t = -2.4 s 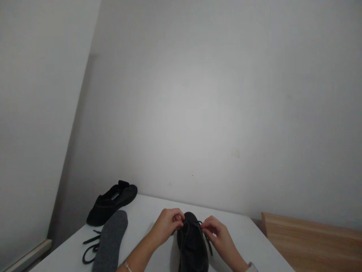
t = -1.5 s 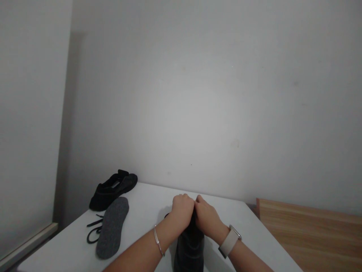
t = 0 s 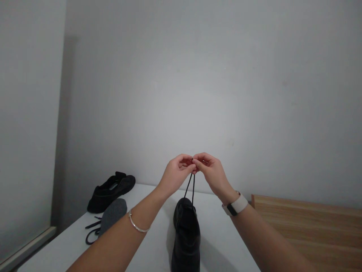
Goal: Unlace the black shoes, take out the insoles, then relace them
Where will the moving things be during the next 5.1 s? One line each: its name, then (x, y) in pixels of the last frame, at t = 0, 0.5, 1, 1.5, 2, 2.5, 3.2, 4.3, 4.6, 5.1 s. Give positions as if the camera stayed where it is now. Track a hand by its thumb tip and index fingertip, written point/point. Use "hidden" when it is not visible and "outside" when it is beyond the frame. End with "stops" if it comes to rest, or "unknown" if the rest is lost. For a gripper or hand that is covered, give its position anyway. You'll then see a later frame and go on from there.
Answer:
black shoelace: (191, 184) (190, 184) (190, 197) (190, 206) (191, 210) (187, 211) hidden (189, 190) (189, 193) (188, 208)
left hand: (196, 164)/(195, 160) (195, 165)/(191, 163) (171, 163)/(169, 164) (165, 191)/(165, 193) (178, 210)/(180, 212) (178, 210)/(182, 213) (182, 212)/(186, 211) (194, 179)/(192, 178) (187, 179)/(189, 176) (169, 195)/(170, 196)
right hand: (192, 160)/(193, 161) (194, 163)/(191, 162) (222, 171)/(220, 167) (220, 200)/(217, 197) (201, 212)/(196, 206) (198, 213)/(191, 214) (194, 213)/(187, 213) (193, 179)/(190, 174) (197, 181)/(195, 183) (208, 205)/(208, 208)

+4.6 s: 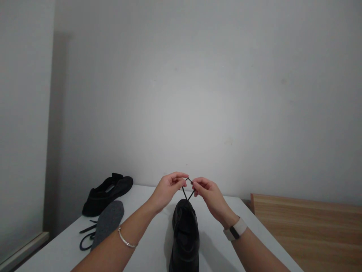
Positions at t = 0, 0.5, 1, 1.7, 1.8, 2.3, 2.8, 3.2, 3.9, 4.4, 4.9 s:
black shoelace: (188, 195) (186, 210) (188, 212) (188, 212) (186, 214) (187, 208) (188, 201) (185, 197) (187, 192) (188, 197) (189, 202)
left hand: (186, 180)/(187, 177) (167, 197)/(168, 198) (176, 214)/(179, 216) (178, 214)/(183, 218) (177, 215)/(185, 217) (176, 219)/(185, 215) (185, 188)/(186, 192) (188, 192)/(188, 193) (186, 194)/(189, 206) (192, 196)/(192, 203) (189, 202)/(188, 212)
right hand: (195, 182)/(193, 184) (207, 206)/(207, 209) (201, 218)/(199, 220) (198, 217)/(192, 222) (197, 218)/(189, 217) (195, 217)/(186, 215) (197, 188)/(197, 189) (187, 194)/(187, 194) (188, 185)/(187, 185) (192, 191)/(193, 190) (186, 200)/(184, 191)

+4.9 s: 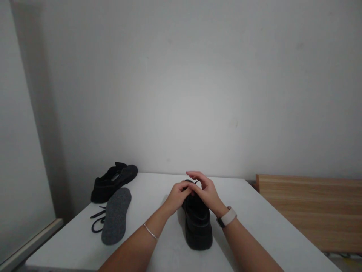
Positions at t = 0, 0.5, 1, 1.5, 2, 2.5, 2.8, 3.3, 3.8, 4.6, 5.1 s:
black shoelace: (195, 184) (189, 184) (187, 183) (188, 183) (188, 184) (189, 185) (189, 185) (191, 188) (191, 188) (194, 186) (193, 183)
left hand: (194, 185)/(194, 194) (189, 180)/(189, 193) (190, 182)/(191, 187) (192, 187)/(192, 186) (188, 186)/(190, 187) (191, 186)/(192, 186) (191, 185)/(192, 186) (191, 187)/(189, 187) (190, 183)/(190, 189) (195, 190)/(197, 195) (192, 184)/(194, 188)
right hand: (191, 183)/(188, 175) (193, 181)/(192, 183) (191, 183)/(192, 186) (200, 174)/(196, 182) (190, 187)/(186, 186) (193, 180)/(192, 182) (193, 181)/(191, 180) (195, 183)/(195, 186) (197, 184)/(198, 186) (194, 182)/(191, 180) (198, 178)/(198, 181)

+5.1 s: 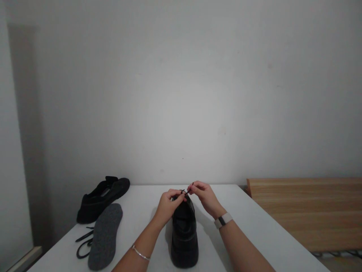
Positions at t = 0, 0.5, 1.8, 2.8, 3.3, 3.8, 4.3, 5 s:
black shoe: (184, 230) (184, 230) (184, 230) (183, 223) (209, 202) (239, 198) stops
black shoelace: (186, 193) (186, 200) (184, 196) (237, 183) stops
left hand: (185, 194)/(187, 198) (186, 200)/(183, 200) (183, 197)/(183, 197) (170, 186)/(173, 191) (172, 190)/(175, 195) (176, 192)/(177, 198) (148, 187)/(153, 183) (92, 208)/(100, 201)
right hand: (190, 187)/(190, 190) (189, 194)/(188, 203) (185, 195)/(185, 198) (179, 237)/(181, 226) (217, 215)/(215, 210) (246, 201)/(245, 194) (244, 196)/(241, 187) (140, 259)/(141, 250)

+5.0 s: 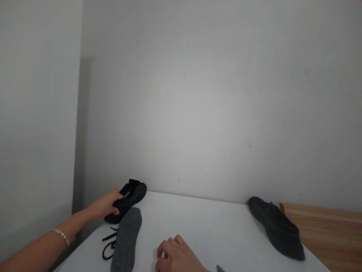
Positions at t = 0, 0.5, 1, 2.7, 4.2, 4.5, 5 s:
black shoe: (126, 200) (178, 216) (205, 239) (212, 253) (221, 249) (220, 245) (220, 249)
gray insole: (126, 240) (126, 240) (126, 240) (226, 211) (232, 231) (221, 230) hidden
left hand: (117, 211)/(124, 204) (177, 246)/(176, 250) outside/(214, 269) (213, 207)/(218, 198) (204, 231)/(206, 227) (204, 231)/(205, 230) (203, 230)/(205, 231)
right hand: outside/(160, 268) (202, 219)/(202, 206) (217, 220)/(211, 215) (227, 227)/(227, 213) (255, 236)/(253, 241) (237, 237)/(232, 241) (213, 232)/(212, 236)

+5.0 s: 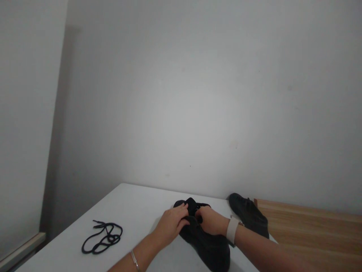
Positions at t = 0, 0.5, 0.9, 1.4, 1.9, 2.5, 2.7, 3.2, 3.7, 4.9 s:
black shoe: (204, 238) (203, 238) (203, 239) (198, 244) (195, 246) (190, 240) (190, 241) (189, 241) (189, 235) (189, 235)
black shoelace: (103, 237) (103, 237) (103, 237) (103, 237) (103, 237) (103, 237) (103, 237) (103, 237) (107, 236) (194, 189)
left hand: (189, 222)/(191, 223) (188, 222)/(191, 222) (188, 221)/(190, 222) (186, 222)/(184, 221) (184, 219)/(183, 220) (183, 212)/(185, 211) (189, 209)/(189, 220) (107, 219)/(116, 214) (114, 216)/(114, 218) (167, 191)/(165, 199)
right hand: (198, 223)/(196, 227) (199, 220)/(198, 227) (199, 224)/(199, 231) (205, 246)/(205, 250) (191, 243)/(193, 237) (200, 216)/(197, 216) (199, 211)/(197, 218) (200, 214)/(195, 214) (192, 205)/(190, 204) (214, 178)/(214, 180)

